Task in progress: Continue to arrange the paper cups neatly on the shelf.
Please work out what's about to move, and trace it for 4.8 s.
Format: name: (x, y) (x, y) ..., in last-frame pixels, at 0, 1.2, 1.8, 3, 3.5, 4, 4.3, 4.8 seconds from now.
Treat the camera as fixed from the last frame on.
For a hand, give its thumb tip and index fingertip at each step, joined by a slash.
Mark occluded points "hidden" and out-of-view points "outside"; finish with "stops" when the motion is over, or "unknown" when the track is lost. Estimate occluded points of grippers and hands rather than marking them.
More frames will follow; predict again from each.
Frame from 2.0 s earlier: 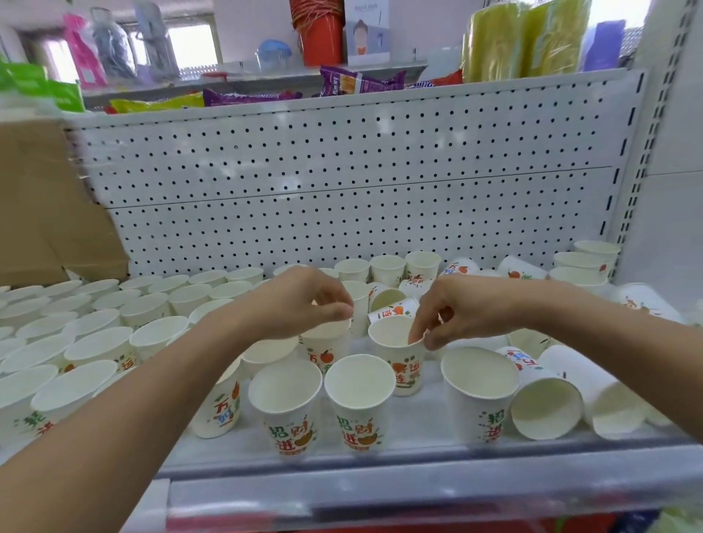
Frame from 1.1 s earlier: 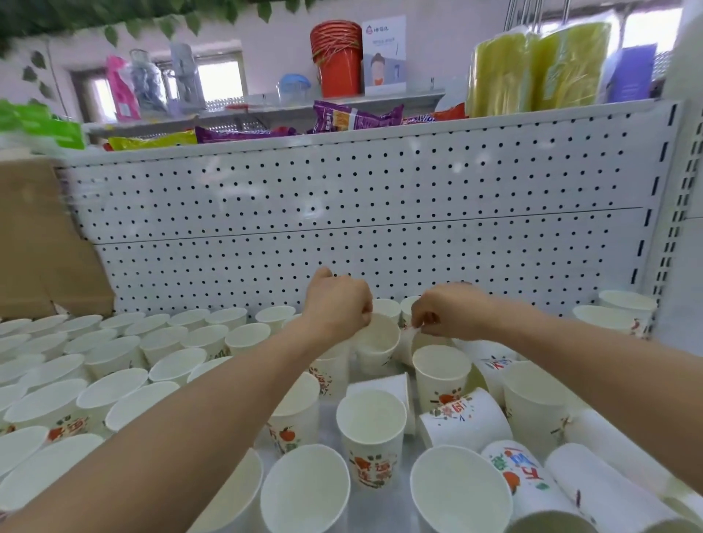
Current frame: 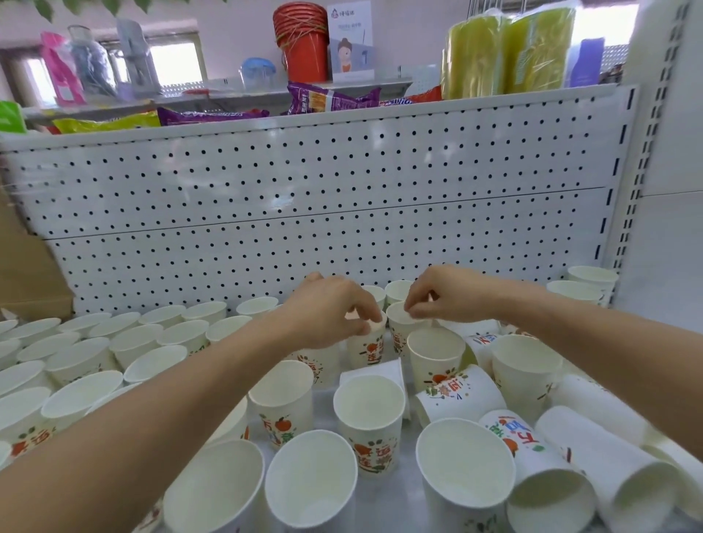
paper cup with green and red lettering: (465, 476) (465, 476) (412, 438) (390, 456) stops
paper cup with blue lettering and orange fruit: (536, 473) (536, 473) (536, 473) (536, 473) (480, 484) (463, 467) (454, 457) (454, 457)
white printed paper cup: (604, 467) (604, 467) (604, 467) (604, 467) (558, 458) (573, 460) stops
paper cup with red lettering: (679, 473) (679, 473) (679, 473) (679, 473) (687, 464) (696, 456) outside outside
white paper cup with colorful print: (376, 376) (354, 368) hidden hidden hidden hidden hidden hidden
left hand: (373, 326)/(382, 320) (403, 340)/(392, 337) (375, 411)/(370, 401) (554, 453)/(539, 426) (508, 497)/(511, 467) outside/(700, 471) outside outside
right hand: (409, 312)/(407, 317) (428, 359)/(419, 357) (426, 451)/(426, 444) (581, 402)/(556, 384) (593, 465)/(572, 457) outside outside outside

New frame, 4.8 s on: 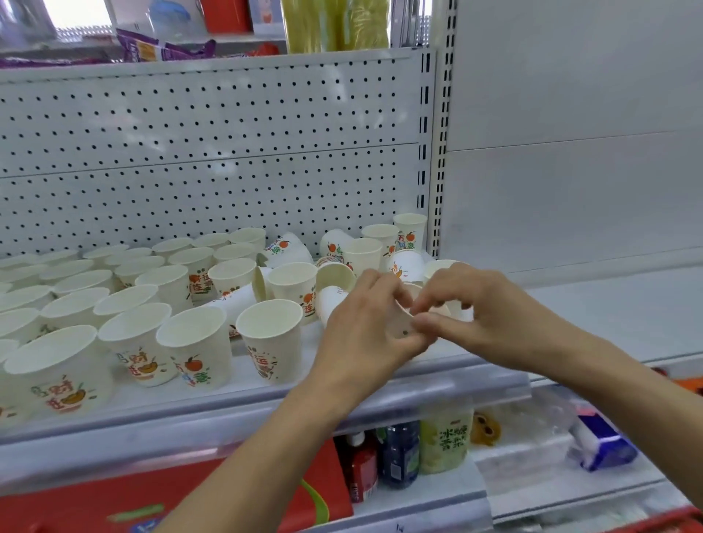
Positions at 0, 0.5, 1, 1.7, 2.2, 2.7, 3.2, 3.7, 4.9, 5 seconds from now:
paper cup with red lettering: (404, 313) (423, 322) (437, 317) stops
paper cup with orange lettering: hidden (347, 323) (327, 319) (340, 319) stops
paper cup with fruit print: (282, 247) (282, 247) (282, 247) (282, 247) (282, 247) (278, 249) (281, 241) (276, 240) (269, 242) hidden
paper cup with orange fruit print: (337, 244) (337, 244) (337, 244) (337, 244) (337, 244) (336, 246) (324, 234) (323, 229) stops
white paper cup with orange lettering: hidden hidden hidden (288, 256) (288, 256) (288, 256) (288, 256) (288, 256) (297, 241) (296, 237)
left hand: (437, 331)/(413, 304) (354, 295)/(349, 285) (331, 282)/(337, 285) (279, 228)/(274, 235) (274, 210)/(284, 209) (283, 234)/(295, 239) (289, 228)/(287, 230) (300, 218)/(309, 221) (304, 225)/(308, 225) (283, 247)/(296, 240)
right hand: (412, 319)/(412, 322) (433, 333)/(444, 322) (386, 281)/(367, 274) (370, 263)/(357, 271) (329, 211)/(324, 210) (324, 237)/(327, 236) (343, 233)/(339, 231) (345, 218)/(336, 219) (374, 215)/(359, 218) (374, 235)/(361, 232)

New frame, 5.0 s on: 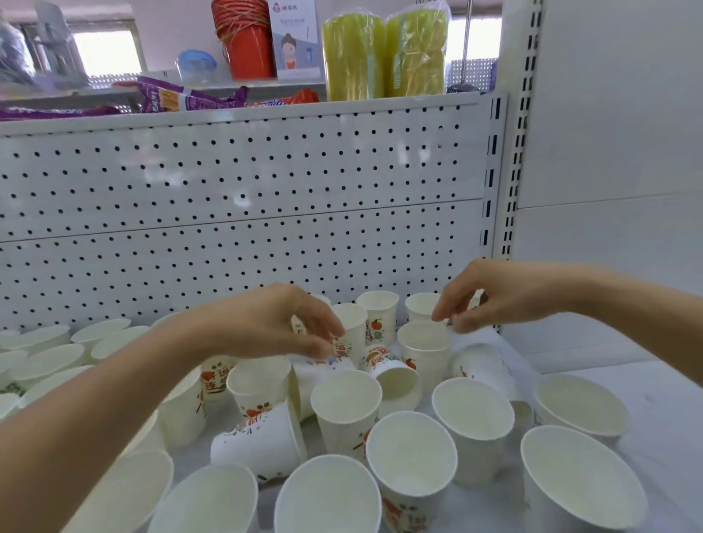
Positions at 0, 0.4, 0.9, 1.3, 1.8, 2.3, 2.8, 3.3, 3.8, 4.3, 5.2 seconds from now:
paper cup with red and blue lettering: (316, 376) (316, 376) (317, 370) (316, 340) (307, 363) (318, 361) stops
paper cup with green and orange print: (392, 379) (392, 379) (389, 376) (381, 356) (373, 357) stops
white paper cup with colorful lettering: (485, 368) (485, 368) (485, 368) (485, 368) (485, 368) (487, 373) (484, 363) (491, 371) (491, 371) (491, 371) (503, 380)
paper cup with red lettering and fruit: (259, 443) (259, 443) (259, 443) (259, 443) (259, 443) (259, 443) (259, 443) (262, 437) (284, 425) (278, 427) (267, 431)
paper cup with blue and red print: (424, 349) (424, 349) (424, 349) (424, 349) (424, 349) (424, 349) (424, 349) (424, 349) (424, 349) (424, 349) (429, 367)
left hand: (332, 351)/(346, 338) (305, 374)/(337, 352) (321, 394)/(334, 343) (324, 353)/(332, 318) (330, 372)/(336, 318) (367, 360)/(376, 337) (313, 369)/(329, 368) (280, 435)/(311, 423) (279, 468)/(287, 445) (411, 483)/(398, 425) (430, 363)/(433, 361)
right hand: (451, 330)/(432, 325) (432, 340)/(422, 339) (371, 373)/(360, 349) (368, 324)/(378, 325) (407, 309)/(399, 294) (466, 362)/(483, 357) (481, 365)/(477, 364) (390, 366)/(381, 358) (493, 385)/(451, 357) (592, 364)/(542, 343) (492, 357)/(474, 355)

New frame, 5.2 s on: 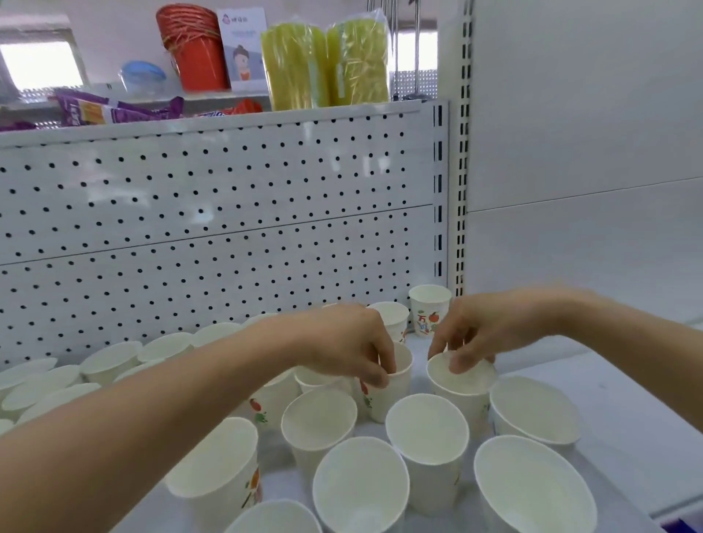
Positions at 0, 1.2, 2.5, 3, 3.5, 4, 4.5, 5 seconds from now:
paper cup with fruit print: hidden hidden (268, 331) (283, 337) (289, 337) hidden hidden hidden
white paper cup with orange lettering: hidden hidden (300, 339) (312, 286) (349, 278) (449, 326) stops
paper cup with blue and red print: (387, 381) (387, 376) (387, 376) (387, 376) (387, 376) (387, 376) (389, 364) (389, 360)
left hand: (386, 377)/(390, 374) (390, 313)/(389, 308) (255, 339)/(266, 326) (272, 331)/(281, 326) (288, 328)/(290, 319) (386, 334)/(388, 321) (378, 370)/(406, 323) (406, 358)/(386, 320)
right hand: (449, 364)/(432, 364) (411, 301)/(416, 275) (327, 341)/(303, 339) (334, 282)/(326, 283) (370, 272)/(361, 272) (470, 309)/(461, 315) (477, 316)/(459, 325) (443, 336)/(436, 295)

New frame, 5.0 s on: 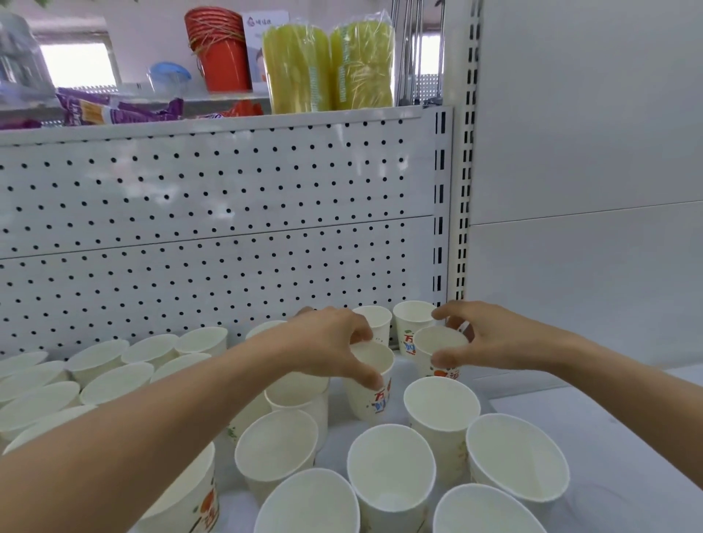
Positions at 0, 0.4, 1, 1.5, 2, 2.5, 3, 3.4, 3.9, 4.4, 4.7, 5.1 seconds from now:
paper cup with red and blue lettering: (242, 404) (242, 404) (242, 404) (242, 404) (242, 404) (242, 404) (248, 396) (262, 387) (265, 385) (268, 391) stops
paper cup with green and orange print: (299, 396) (299, 396) (299, 396) (301, 387) (325, 377) (322, 374) (316, 372) stops
paper cup with blue and red print: (369, 380) (373, 376) (382, 366) (376, 368) stops
left hand: (386, 380)/(372, 336) (397, 370)/(366, 328) (398, 332)/(374, 307) (327, 396)/(308, 351) (356, 350)/(308, 333) (257, 374)/(250, 329) (255, 396)/(264, 335) (262, 393)/(265, 339) (273, 388)/(270, 358) (306, 376)/(310, 354) (416, 389)/(425, 392) (437, 417)/(443, 415)
right hand: (429, 359)/(429, 313) (427, 353)/(429, 307) (423, 342)/(433, 302) (371, 371)/(369, 359) (372, 360)/(371, 364) (331, 361)/(321, 345) (315, 366)/(310, 363) (312, 363)/(311, 363) (311, 368)/(312, 371) (351, 344)/(342, 334) (467, 388)/(460, 389) (495, 415)/(494, 422)

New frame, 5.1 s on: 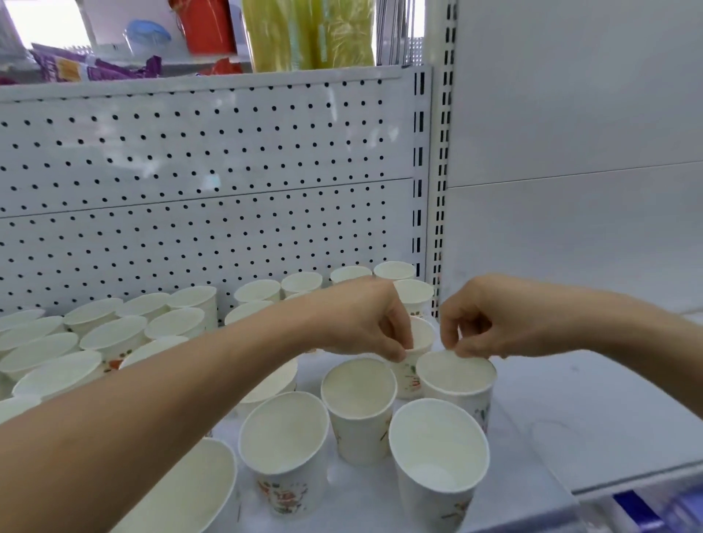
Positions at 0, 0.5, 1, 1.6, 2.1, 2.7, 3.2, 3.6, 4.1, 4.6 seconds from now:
white paper cup with colorful lettering: (411, 354) (365, 337) (368, 336) (372, 338) (363, 335) (353, 335) (353, 335) (347, 338) hidden hidden
paper cup with red lettering and fruit: (168, 415) (168, 415) (168, 415) (168, 415) (168, 415) (168, 415) (168, 415) (168, 415) (183, 406) (190, 406)
paper cup with green and red characters: (457, 384) (440, 368) (440, 368) (427, 342) (422, 355) stops
paper cup with orange fruit and lettering: (260, 383) (260, 383) (260, 383) (260, 383) (260, 383) (293, 360) (304, 358) (300, 357) (292, 358) (283, 360)
left hand: (403, 353)/(409, 351) (353, 347)/(362, 339) (365, 348)/(372, 348) (372, 341)/(378, 346) (337, 298)/(348, 296) (266, 363)/(286, 359) (293, 361)/(303, 360) (278, 345)/(294, 337) (181, 432)/(205, 358) (178, 401)/(176, 397)
right hand: (453, 349)/(452, 353) (443, 306)/(444, 324) (457, 352)/(432, 329) (445, 339)/(447, 343) (431, 313)/(426, 302) (364, 345)/(363, 346) (363, 346)/(364, 344) (359, 350)/(364, 343) (293, 369)/(285, 360) (293, 365)/(294, 364)

